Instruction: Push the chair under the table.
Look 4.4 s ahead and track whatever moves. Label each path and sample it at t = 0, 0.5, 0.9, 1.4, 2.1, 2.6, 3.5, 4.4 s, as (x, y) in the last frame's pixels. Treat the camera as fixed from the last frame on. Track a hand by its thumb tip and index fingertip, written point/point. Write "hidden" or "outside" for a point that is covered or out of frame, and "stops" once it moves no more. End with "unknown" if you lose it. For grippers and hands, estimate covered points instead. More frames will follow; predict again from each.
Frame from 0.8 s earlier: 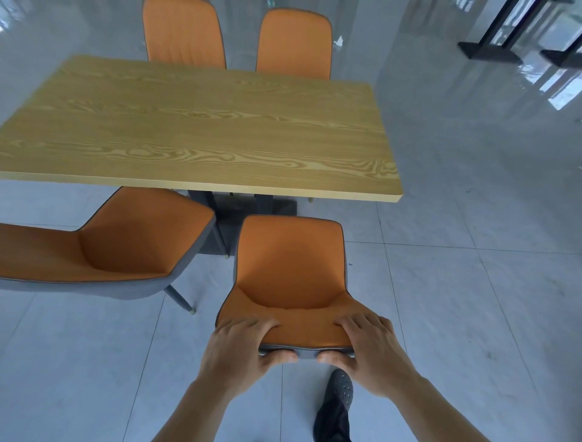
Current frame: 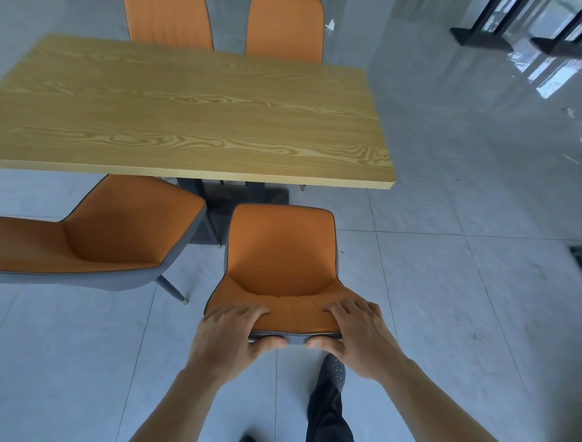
orange chair with grey back: (102, 237) (102, 237) (102, 237) (102, 237) (102, 237) (99, 241) (117, 260) (119, 264)
left hand: (286, 338)/(268, 312) (286, 340)/(266, 317) (287, 343)/(267, 315) (237, 306)/(232, 276) outside outside outside outside
right hand: (309, 340)/(326, 312) (307, 341)/(327, 315) (308, 343)/(327, 316) (286, 303)/(303, 284) outside/(8, 225) outside outside/(50, 276) outside/(63, 292)

